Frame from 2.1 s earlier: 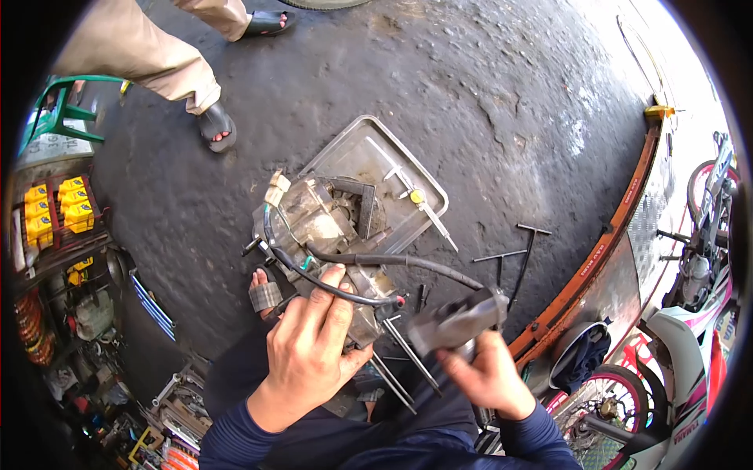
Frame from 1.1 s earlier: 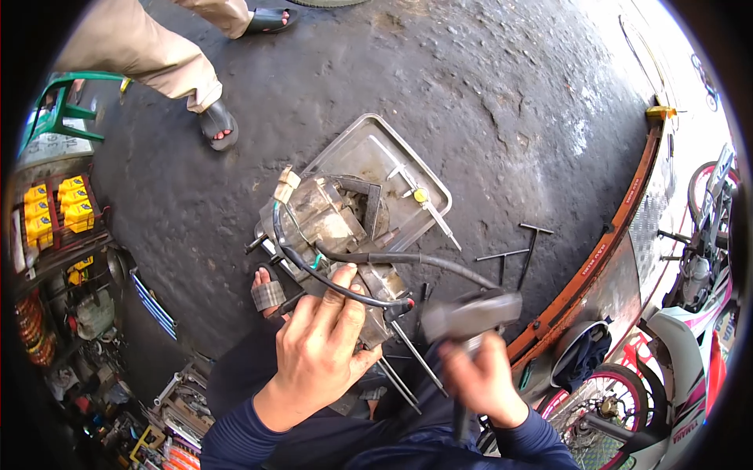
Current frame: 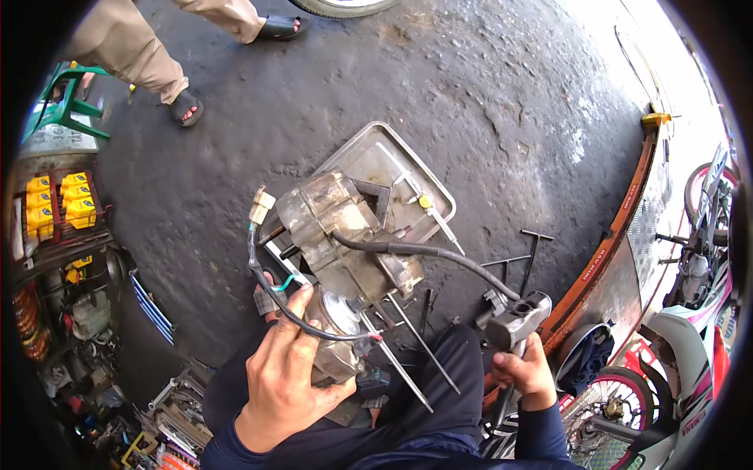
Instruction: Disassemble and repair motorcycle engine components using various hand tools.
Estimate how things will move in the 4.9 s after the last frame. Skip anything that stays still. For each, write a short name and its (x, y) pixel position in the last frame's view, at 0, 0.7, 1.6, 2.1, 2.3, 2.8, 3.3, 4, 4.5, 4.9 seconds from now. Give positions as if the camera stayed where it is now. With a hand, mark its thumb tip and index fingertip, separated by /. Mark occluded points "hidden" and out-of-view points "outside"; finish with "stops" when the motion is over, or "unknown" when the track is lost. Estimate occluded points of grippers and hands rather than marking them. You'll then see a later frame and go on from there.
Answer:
steel hammer: (515, 338) (493, 300) (475, 309) stops
dark grimy starter motor: (332, 341) (245, 420) (221, 364) (221, 363) (229, 340) (250, 309) hidden hidden hidden hidden
black cable with plug connector: (266, 284) (211, 383) (220, 349) (218, 349) (229, 326) (234, 285) hidden hidden hidden hidden
orange-handled screwdriver: hidden hidden hidden hidden hidden hidden hidden (227, 466) (225, 461) (204, 463)
left hand: (345, 364)/(323, 313) (259, 438)/(236, 410) (225, 375)/(229, 344) (223, 375)/(229, 347) (236, 351)/(232, 322) (253, 318)/(241, 304) (212, 455)/(215, 456) (227, 454)/(228, 456) (230, 453)/(233, 455) (205, 462)/(204, 460)
right hand: (494, 354)/(495, 345) (488, 283)/(487, 287) (239, 377)/(223, 370) (243, 375)/(228, 370) (252, 344)/(235, 340) (327, 351)/(325, 341) (301, 299)/(302, 296) (282, 290)/(275, 282) (292, 288)/(288, 281) (244, 318)/(236, 312)

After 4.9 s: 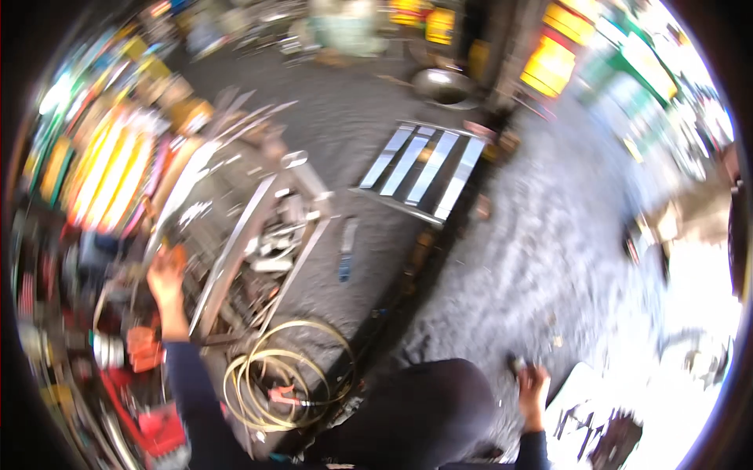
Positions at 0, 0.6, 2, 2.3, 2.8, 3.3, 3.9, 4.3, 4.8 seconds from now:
dark grimy starter motor: hidden (536, 376) (546, 335) (549, 338) (552, 345) (558, 348) (559, 348) (555, 343) (545, 332)
black cable with plug connector: hidden (558, 349) (560, 315) (562, 318) (562, 324) (568, 327) (568, 326) (566, 320) (562, 308)
orange-handled screwdriver: (166, 249) (535, 420) (530, 384) (530, 387) (527, 393) (527, 393) (528, 394) (507, 408) (510, 417)
left hand: (167, 249)/(172, 246) (521, 379)/(563, 360) (535, 347)/(554, 321) (539, 349)/(555, 325) (539, 354)/(556, 332) (543, 355)/(561, 333) (542, 354)/(560, 332) (534, 348)/(555, 330) (523, 323)/(552, 309)
right hand: (521, 372)/(529, 365) (519, 418)/(516, 420) (512, 400)/(521, 386) (520, 400)/(521, 386) (517, 406)/(518, 392) (519, 406)/(518, 393) (519, 407)/(520, 395) (494, 415)/(500, 410) (471, 468)/(479, 469)

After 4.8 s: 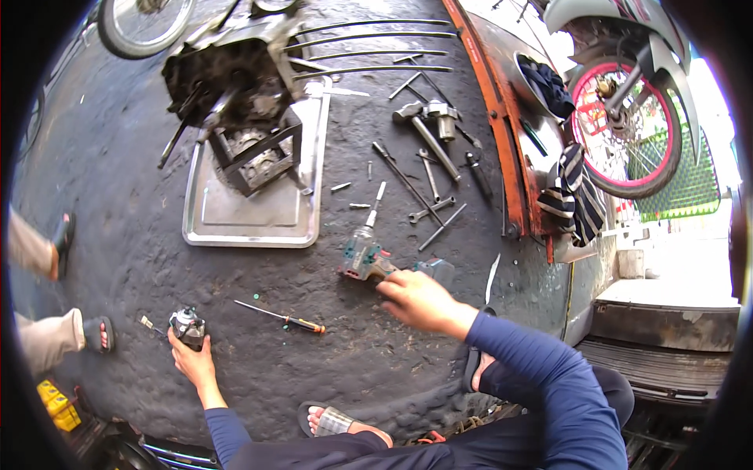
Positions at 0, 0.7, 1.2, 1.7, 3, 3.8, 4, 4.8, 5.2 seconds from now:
long T-handle socket wrench: (411, 186) (411, 186) (411, 186) hidden outside outside outside outside (415, 465)
black T-handle wrench: (445, 116) (445, 113) (438, 94) hidden hidden (424, 94) stops
left hand: (205, 340)/(169, 327) outside outside outside outside outside outside outside/(233, 456) (276, 425)/(259, 404)
right hand: (388, 308)/(385, 291) (464, 138)/(465, 134) (458, 112)/(468, 110) (395, 207)/(399, 191) (436, 427)/(438, 425) (521, 425)/(490, 433) (486, 412)/(458, 415) (460, 363)/(441, 367) (454, 356)/(441, 365)

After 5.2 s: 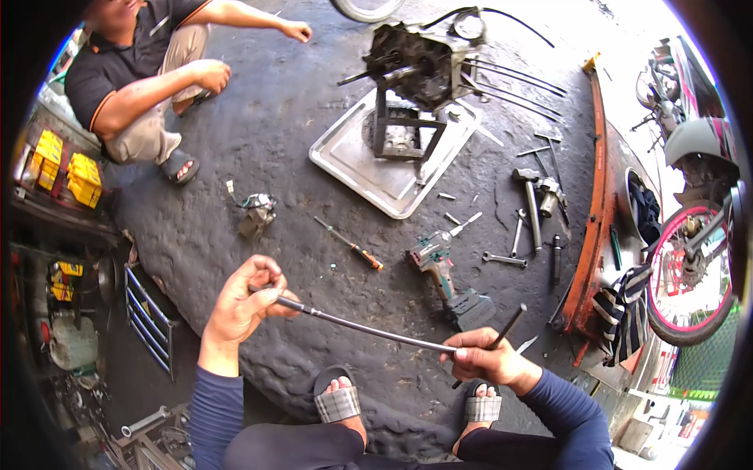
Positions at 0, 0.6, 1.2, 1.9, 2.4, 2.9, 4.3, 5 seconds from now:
dark grimy starter motor: (258, 214) (264, 211) (289, 223) (288, 228) (280, 246) (277, 226) (285, 233) (286, 244)
black cable with plug connector: (237, 201) (239, 200) (279, 208) (267, 213) (260, 231) (257, 214) stops
long T-handle socket wrench: (382, 334) (340, 292) (349, 305) (445, 262) (455, 100) (367, 294) (347, 314) (340, 321)
left hand: (273, 292)/(276, 271) (274, 227)/(254, 193) (308, 235)/(278, 209) (306, 241)/(270, 209) (298, 257)/(259, 218) (295, 237)/(255, 201) (301, 245)/(274, 213) (299, 255)/(277, 230)
right hand: (456, 353)/(439, 360) (377, 335)/(364, 337) (396, 363)/(383, 364) (459, 314)/(446, 312) (513, 151)/(498, 158) (422, 363)/(407, 362) (400, 359)/(385, 365) (387, 374)/(377, 379)

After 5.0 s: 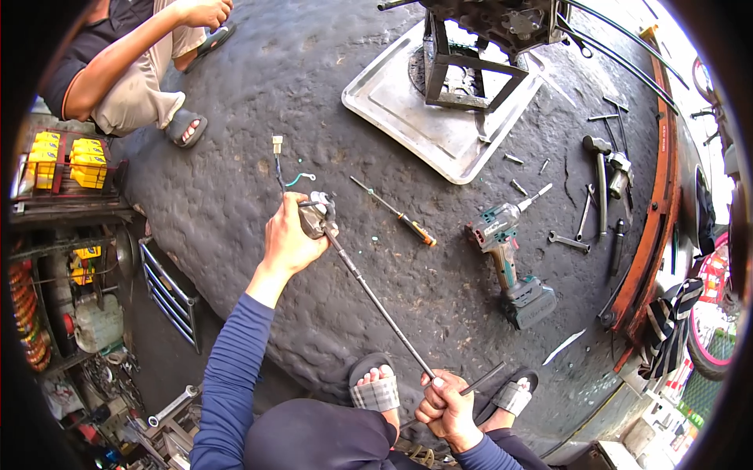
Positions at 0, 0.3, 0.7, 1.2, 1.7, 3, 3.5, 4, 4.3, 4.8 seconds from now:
dark grimy starter motor: (315, 215) (318, 212) (314, 212) (374, 216) (402, 179) (344, 243) (346, 252) (350, 251) (349, 251) (344, 257)
black cable with plug connector: (282, 181) (278, 172) (276, 181) (324, 172) (340, 134) (291, 220) (306, 227) (300, 232) (300, 240) (265, 174)
long T-handle socket wrench: (382, 310) (382, 314) (376, 309) (422, 320) (444, 302) (408, 341) (403, 346) (453, 330) (453, 328) (457, 321)
left hand: (332, 228)/(303, 198) (330, 227)/(307, 195) (332, 227)/(302, 194) (378, 237)/(363, 196) (402, 208)/(399, 120) (361, 266)/(322, 221) (358, 270)/(328, 239) (354, 273)/(337, 249) (352, 269)/(344, 261) (301, 188)/(295, 186)
right hand: (435, 380)/(423, 383) (427, 385)/(416, 385) (418, 412)/(415, 366) (442, 380)/(442, 382) (457, 384)/(459, 383) (434, 397)/(430, 393) (416, 380)/(419, 386) (467, 363)/(474, 362) (470, 359)/(479, 352) (481, 337)/(484, 330)

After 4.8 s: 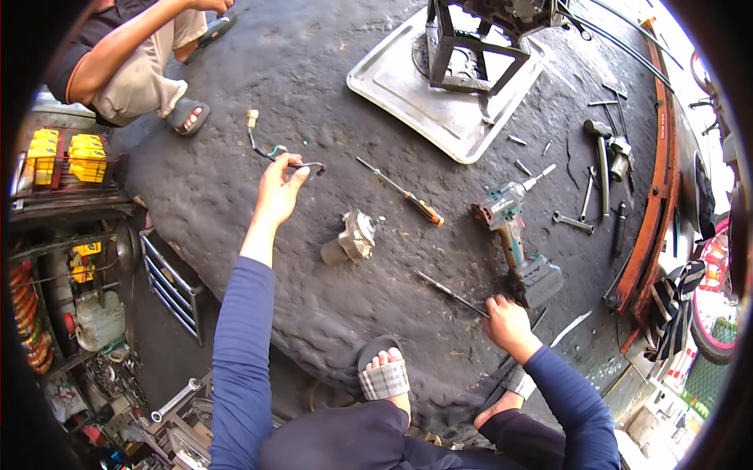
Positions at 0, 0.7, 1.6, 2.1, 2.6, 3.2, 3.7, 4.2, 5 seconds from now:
dark grimy starter motor: (351, 239) (342, 238) (668, 222) (682, 240) (680, 236) (680, 236) (680, 236) hidden hidden
black cable with plug connector: (271, 156) (295, 138) (295, 138) (295, 138) (295, 138) (295, 138) (295, 138) (295, 138) (289, 130)
long T-handle socket wrench: (465, 303) (557, 322) (567, 327) (573, 331) stops
shiny silver starter motor: (620, 159) (620, 159) (617, 153) (619, 194) (525, 255) (355, 266) (339, 259) (324, 251) (328, 231)
left hand: (307, 170)/(300, 168) (324, 252)/(316, 210) (664, 247)/(669, 199) (673, 246)/(685, 235) (485, 253)/(465, 211) (355, 274)/(344, 225) (348, 286)/(339, 264) (330, 288)/(336, 257) (335, 263)/(318, 222)
right hand: (488, 319)/(491, 312) (570, 354)/(571, 344) (596, 151)/(601, 168) (592, 193)/(583, 199) (517, 257)/(454, 284) (380, 230)/(363, 225) (381, 225)/(363, 224) (356, 252)/(360, 231) (333, 164)/(332, 164)

